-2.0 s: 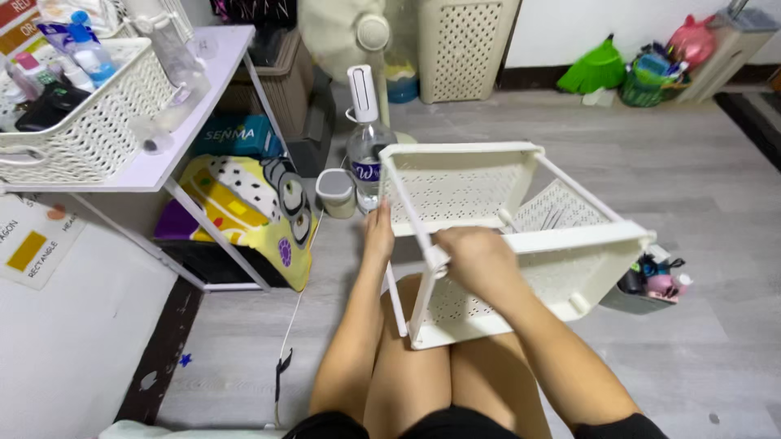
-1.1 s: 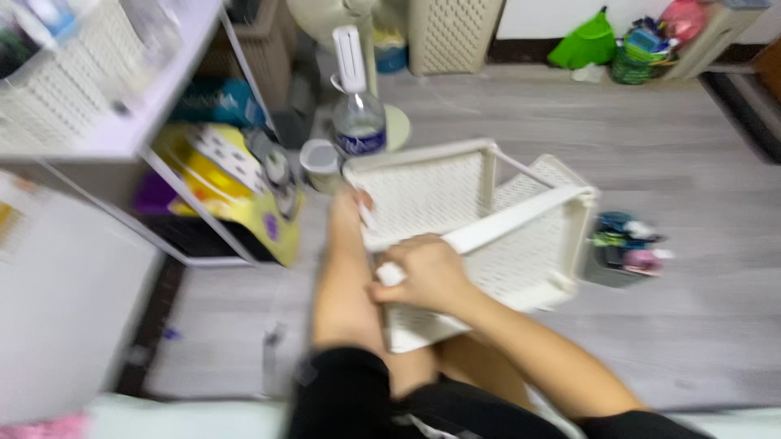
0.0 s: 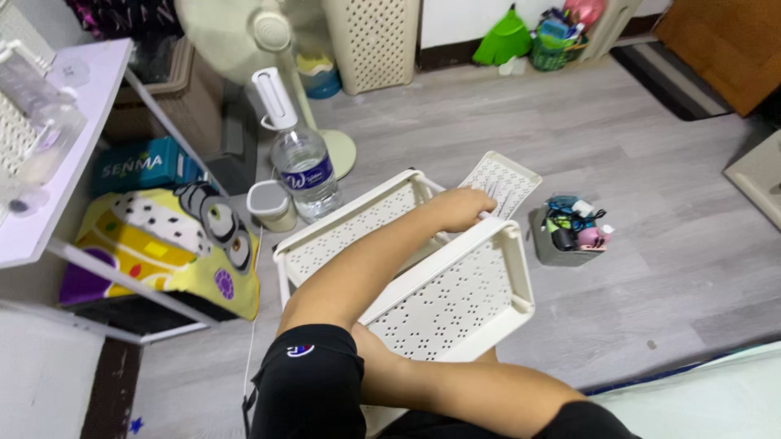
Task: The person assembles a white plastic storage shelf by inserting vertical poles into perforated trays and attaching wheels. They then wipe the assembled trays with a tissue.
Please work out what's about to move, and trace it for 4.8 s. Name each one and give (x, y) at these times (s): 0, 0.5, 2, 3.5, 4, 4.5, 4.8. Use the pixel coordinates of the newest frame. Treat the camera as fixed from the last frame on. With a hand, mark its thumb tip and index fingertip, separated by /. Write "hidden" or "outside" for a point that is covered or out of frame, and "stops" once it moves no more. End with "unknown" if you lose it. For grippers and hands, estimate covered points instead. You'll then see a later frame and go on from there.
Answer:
white perforated tray: (445, 299) (417, 210) (429, 241) (433, 208) (406, 174) (375, 170) (369, 170)
white perforated base tray with wheels: (354, 232) (318, 128) (384, 115) (293, 200) (280, 273) (270, 285) (277, 292)
white plastic pole: hidden hidden (461, 100) (332, 93) (284, 135) (233, 164) (239, 166)
white plastic pole: (451, 198) hidden (343, 154) (311, 124) (294, 177) (309, 191) (296, 189)
white plastic pole: (284, 287) hidden hidden (367, 299) (406, 310) (414, 316) (410, 316)
left hand: (490, 224)/(491, 215) (415, 64)/(398, 74) (372, 118)/(353, 133) (374, 117)/(369, 117) (390, 117)/(374, 120) (373, 108)/(359, 118) (360, 113)/(349, 123)
right hand: (311, 366)/(301, 353) (414, 272)/(410, 264) (322, 175)/(371, 159) (377, 134)/(374, 108) (411, 82)/(411, 115) (385, 72)/(385, 101) (378, 78)/(383, 108)

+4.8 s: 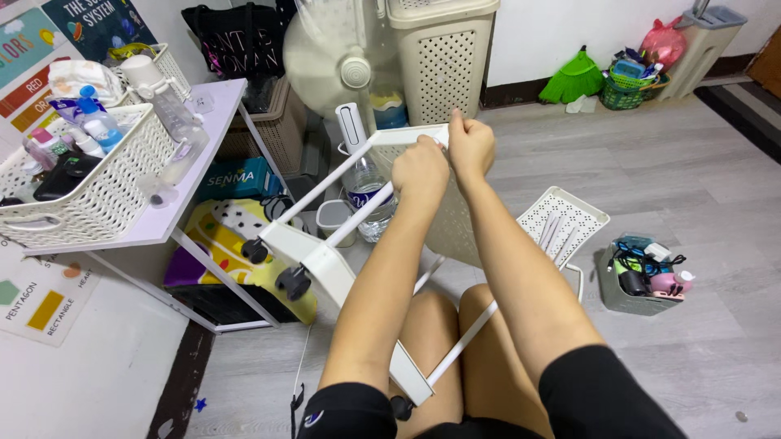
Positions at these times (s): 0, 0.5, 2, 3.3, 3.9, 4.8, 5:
white perforated tray: (437, 195) (409, 184) (410, 186) (425, 233) (451, 217) (451, 216) (445, 218)
white perforated base tray with wheels: (342, 299) (344, 291) (523, 316) (475, 349) (486, 329) (487, 334) (504, 323)
white plastic pole: (325, 183) (321, 181) hidden hidden (424, 284) (443, 310) (466, 279)
white plastic pole: (370, 207) (400, 211) hidden hidden (516, 238) (517, 252) (519, 235)
white plastic pole: (428, 273) hidden hidden hidden hidden hidden (420, 300)
left hand: (435, 143)/(423, 152) (449, 150)/(441, 153) (454, 177)/(424, 139) (453, 193)/(447, 212) (441, 221)/(431, 218) (436, 206)/(427, 210) (434, 209)/(426, 215)
right hand: (454, 113)/(456, 140) (472, 117)/(467, 130) (426, 122)/(444, 138) (447, 224)/(442, 231) (466, 208)/(461, 219) (417, 232)/(416, 243) (419, 228)/(421, 238)

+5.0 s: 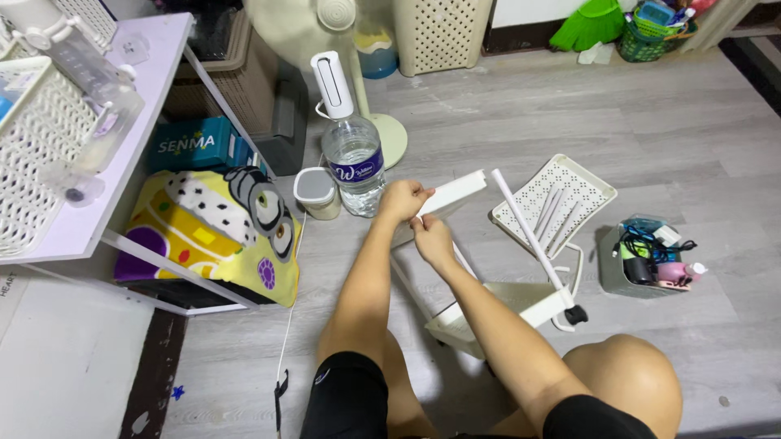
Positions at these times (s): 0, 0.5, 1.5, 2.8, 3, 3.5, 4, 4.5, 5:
white perforated tray: (442, 205) (401, 200) (472, 168) (566, 202) (554, 202) (562, 205) stops
white perforated base tray with wheels: (500, 315) (510, 314) (430, 263) (432, 244) (432, 244) (432, 244) (450, 231) (457, 281) (461, 271)
white plastic pole: (464, 274) (463, 272) (487, 285) (485, 278) (485, 278) (485, 278) (573, 195) (626, 247) (585, 281)
white plastic pole: (527, 229) (540, 237) (502, 230) (503, 225) (503, 225) (503, 225) (537, 137) (656, 196) (636, 203)
white plastic pole: hidden (455, 225) hidden (391, 182) (391, 182) (391, 182) (374, 145) (459, 166) (454, 154)
white plastic pole: (411, 290) (415, 272) hidden hidden (381, 216) (362, 229) (358, 189) (401, 152) (392, 167)
left hand: (430, 194)/(420, 199) (390, 175)/(380, 182) (445, 189)/(435, 195) (414, 184)/(404, 167) (376, 206)/(355, 189) (360, 227)/(355, 221) (358, 148)/(347, 151) (522, 324)/(509, 330) (508, 341)/(492, 349)
right hand: (412, 218)/(414, 228) (429, 235)/(435, 237) (484, 260)/(485, 273) (566, 236)/(557, 234) (551, 239)/(544, 236) (503, 279)/(496, 271) (562, 202)/(551, 215) (635, 235)/(595, 252) (528, 301)/(533, 325)

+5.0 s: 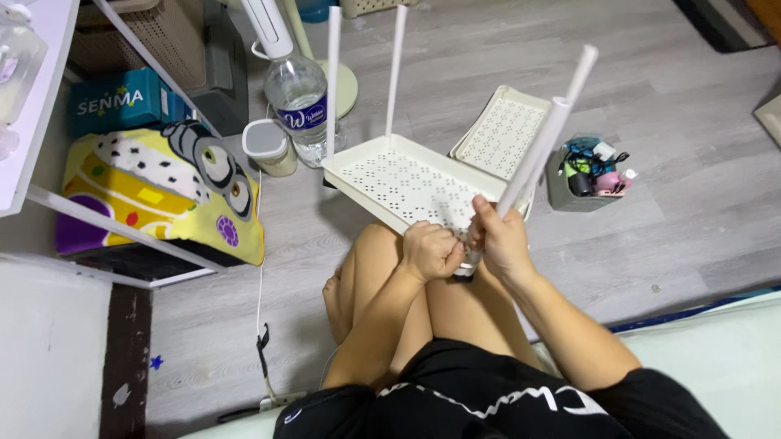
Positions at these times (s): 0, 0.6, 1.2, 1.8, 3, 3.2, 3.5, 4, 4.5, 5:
white perforated base tray with wheels: (415, 189) (426, 199) (432, 201) (438, 212) (413, 206) (408, 208) (402, 203) (397, 196) (399, 205) (401, 203)
white plastic pole: (522, 171) (478, 164) (460, 152) (611, 174) (537, 111) (535, 160) (518, 193) (502, 151) (487, 132) (487, 132)
white plastic pole: (567, 104) (546, 112) (551, 109) (543, 125) (467, 146) (453, 153) (444, 146) (442, 150) (451, 141) (461, 148)
white plastic pole: (395, 71) (395, 95) (411, 91) (417, 87) (457, 81) (460, 85) (453, 87) (440, 74) (436, 80) (445, 77)
white plastic pole: (332, 85) (330, 110) (338, 115) (339, 106) (376, 101) (380, 99) (383, 94) (371, 87) (364, 105) (362, 92)
black caster wheel: (330, 183) (341, 201) hidden hidden hidden hidden hidden hidden hidden hidden
left hand: (461, 242)/(448, 253) (452, 240)/(442, 250) (439, 245)/(440, 248) (415, 243)/(405, 253) (469, 256)/(455, 250) (465, 258)/(453, 248) (457, 240)/(445, 235) (455, 238)/(445, 234) (458, 250)/(445, 246) (461, 261)/(446, 256)
right hand: (476, 201)/(481, 223) (447, 230)/(459, 211) (468, 201)/(474, 222) (571, 156)/(585, 167) (514, 174)/(510, 156) (524, 184)/(519, 186) (515, 203)/(524, 194) (512, 174)/(509, 171) (437, 202)/(442, 214) (437, 206)/(450, 206)

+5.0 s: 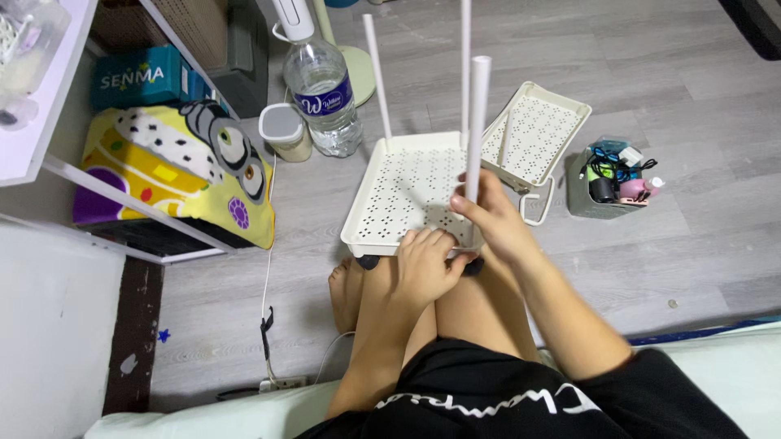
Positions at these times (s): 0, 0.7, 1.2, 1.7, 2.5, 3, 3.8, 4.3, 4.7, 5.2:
white perforated base tray with wheels: (412, 195) (410, 197) (421, 180) (417, 194) (389, 204) (390, 198) (397, 194) (417, 167) (414, 178) (416, 175)
white plastic pole: (476, 140) (568, 65) (509, 154) (509, 134) stops
white plastic pole: (465, 67) (470, 66) (485, 34) (486, 69) (482, 134) (491, 150) (494, 160) (580, 218) (539, 172) (514, 143)
white plastic pole: (378, 79) (380, 67) (393, 32) (398, 54) (487, 45) (504, 63) (488, 58) (577, 100) (529, 95) (535, 95)
left hand: (470, 256)/(454, 250) (459, 271)/(440, 267) (451, 270)/(436, 261) (448, 283)/(430, 276) (476, 237)/(456, 232) (484, 252)/(460, 249) (487, 256)/(458, 251) (475, 251)/(442, 245) (471, 241)/(429, 238) (473, 243)/(433, 235)
right hand: (448, 198)/(461, 199) (580, 69)/(572, 71) (510, 156)/(505, 156) (498, 137)/(498, 132) (471, 169)/(474, 170) (462, 218)/(484, 221) (477, 204)/(477, 215) (670, 182)/(654, 200) (534, 170)/(530, 170) (514, 167)/(519, 152)

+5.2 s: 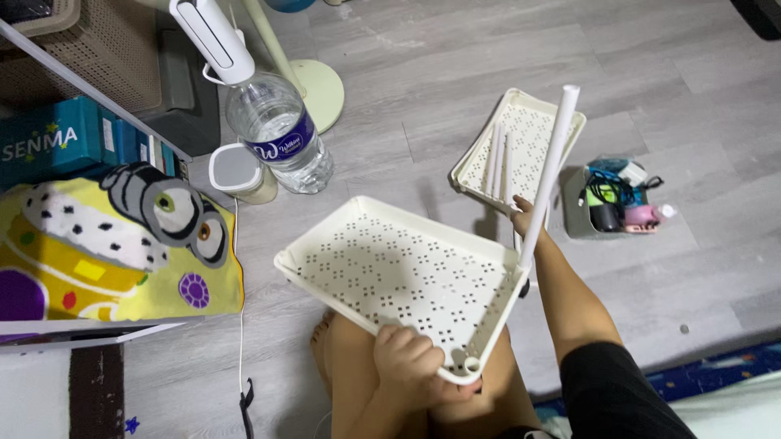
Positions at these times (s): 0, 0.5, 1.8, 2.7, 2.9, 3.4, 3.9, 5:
white perforated base tray with wheels: (400, 280) (410, 323) (414, 313) (412, 296) (404, 296) (419, 296) (414, 332) (371, 279)
white plastic pole: (548, 177) (519, 213) (457, 394) (526, 194) (516, 188) (514, 173) stops
black caster wheel: (524, 289) (524, 385) hidden hidden hidden (465, 422) (451, 356) (386, 434)
left hand: (480, 378)/(428, 371) (399, 404)/(380, 382) outside/(441, 436) (453, 430)/(417, 415) (443, 401)/(416, 393) (464, 407)/(429, 385) (431, 306)/(420, 329) (333, 234)/(337, 256)
right hand: (512, 207)/(516, 187) (495, 323)/(493, 288) outside (516, 199)/(512, 200) (522, 191)/(516, 190) (538, 238)/(530, 232) (470, 359)/(484, 334) (432, 345)/(431, 349)

